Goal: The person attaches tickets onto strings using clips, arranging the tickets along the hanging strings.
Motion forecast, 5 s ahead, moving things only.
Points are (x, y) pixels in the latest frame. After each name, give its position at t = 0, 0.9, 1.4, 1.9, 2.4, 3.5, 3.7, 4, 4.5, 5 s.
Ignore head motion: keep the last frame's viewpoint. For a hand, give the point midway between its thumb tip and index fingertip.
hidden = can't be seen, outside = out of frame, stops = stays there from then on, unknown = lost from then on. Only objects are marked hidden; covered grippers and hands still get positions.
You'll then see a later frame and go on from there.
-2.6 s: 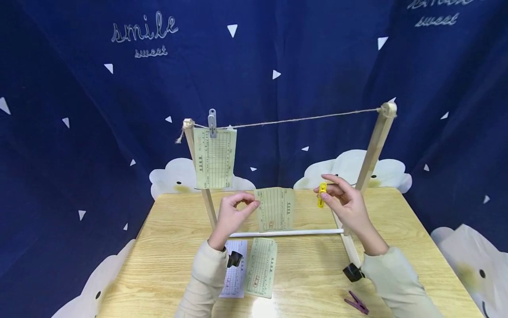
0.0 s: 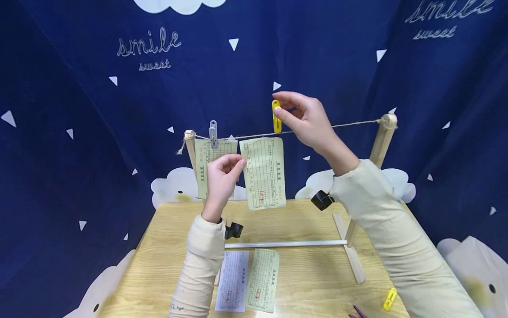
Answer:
yellow clothespin: (277, 117) (260, 123) (258, 132) stops
left hand: (247, 160) (245, 159) (246, 158) (245, 158) (244, 161) (247, 198) (248, 204) (249, 211) (255, 224) (258, 238)
right hand: (275, 104) (260, 110) (256, 122) (255, 123) (276, 117) (330, 164) (336, 174) (342, 185) (351, 207) (363, 235)

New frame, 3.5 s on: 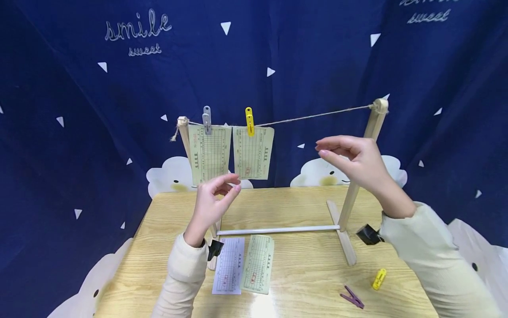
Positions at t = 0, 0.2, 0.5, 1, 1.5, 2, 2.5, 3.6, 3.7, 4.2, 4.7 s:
left hand: (241, 183) (242, 190) (243, 196) (249, 209) (253, 223) (254, 231) (256, 236) (258, 240) stops
right hand: (322, 149) (328, 159) (334, 170) (342, 191) (355, 219) (365, 231) (369, 242) (377, 263) (378, 264) (383, 271) (380, 273)

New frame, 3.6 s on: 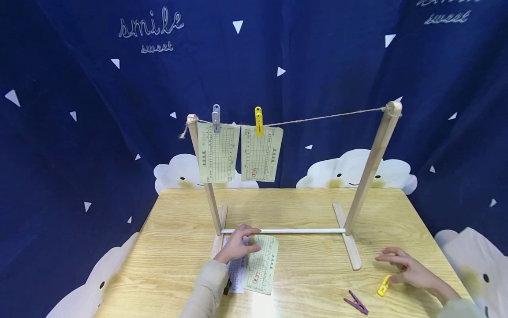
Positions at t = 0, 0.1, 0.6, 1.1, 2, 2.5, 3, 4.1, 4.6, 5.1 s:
yellow clothespin: (384, 285) (384, 285) (384, 285) (384, 285) (384, 284) (375, 276) (376, 277) (378, 269) (377, 259) (378, 250)
left hand: (263, 240) (263, 240) (262, 242) (261, 243) (260, 244) (261, 245) (256, 252) (255, 248) (256, 247) (257, 243)
right hand: (384, 269) (384, 270) (389, 278) (386, 280) (384, 282) (383, 278) (380, 276) (384, 267) (383, 258) (384, 248)

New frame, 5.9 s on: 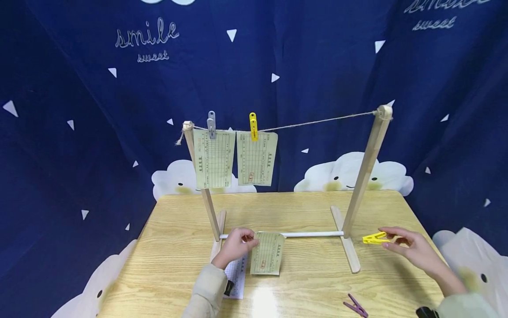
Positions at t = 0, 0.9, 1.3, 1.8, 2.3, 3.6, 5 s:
pale green paper ticket: (268, 254) (271, 243) (276, 239) (281, 233) (282, 227) (292, 205) (301, 175)
yellow clothespin: (375, 238) (376, 222) (377, 215) (375, 207) (371, 199) (366, 174) (354, 135)
left hand: (258, 243) (262, 233) (265, 229) (269, 222) (269, 217) (277, 193) (287, 158)
right hand: (383, 237) (384, 222) (385, 215) (385, 208) (381, 199) (378, 172) (366, 129)

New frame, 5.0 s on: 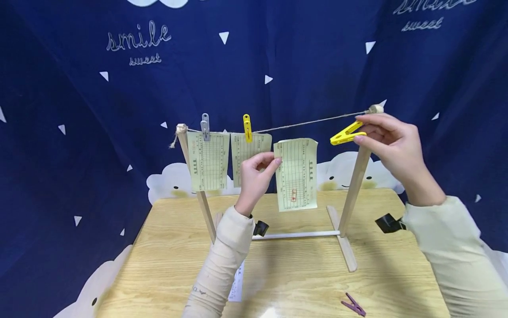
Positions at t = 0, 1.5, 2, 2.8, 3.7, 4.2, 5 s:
pale green paper ticket: (296, 175) (296, 164) (296, 163) (295, 160) stops
yellow clothespin: (347, 134) (302, 112) (298, 124) stops
left hand: (282, 159) (281, 147) (281, 148) (279, 152) (266, 183) (254, 199) (242, 227)
right hand: (359, 129) (308, 103) (299, 117) (316, 121) (342, 167) (350, 184) (358, 219)

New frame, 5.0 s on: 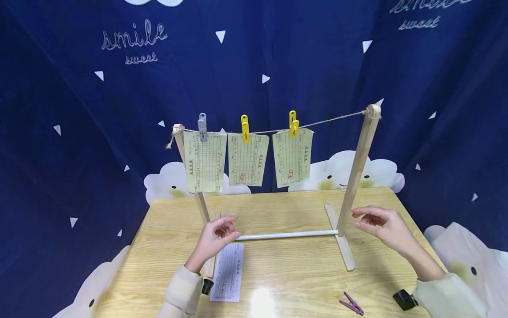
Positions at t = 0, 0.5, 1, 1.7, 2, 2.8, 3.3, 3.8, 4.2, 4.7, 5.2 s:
white paper ticket: (228, 272) (228, 272) (228, 272) (228, 272) (228, 272) (227, 282) (233, 285) (233, 285) (235, 285) (235, 286) (236, 282)
purple clothespin: (352, 305) (352, 305) (352, 305) (352, 305) (352, 305) (352, 305) (350, 295) (349, 295) (349, 293) (350, 291) (351, 286)
left hand: (240, 228) (236, 235) (236, 246) (237, 249) (236, 250) (238, 255) (242, 258) (241, 264) (243, 262) (238, 260) (235, 253)
right hand: (356, 219) (356, 238) (356, 259) (352, 278) (351, 285) (346, 291) (345, 290) (345, 291) (345, 291) (346, 289) (350, 284)

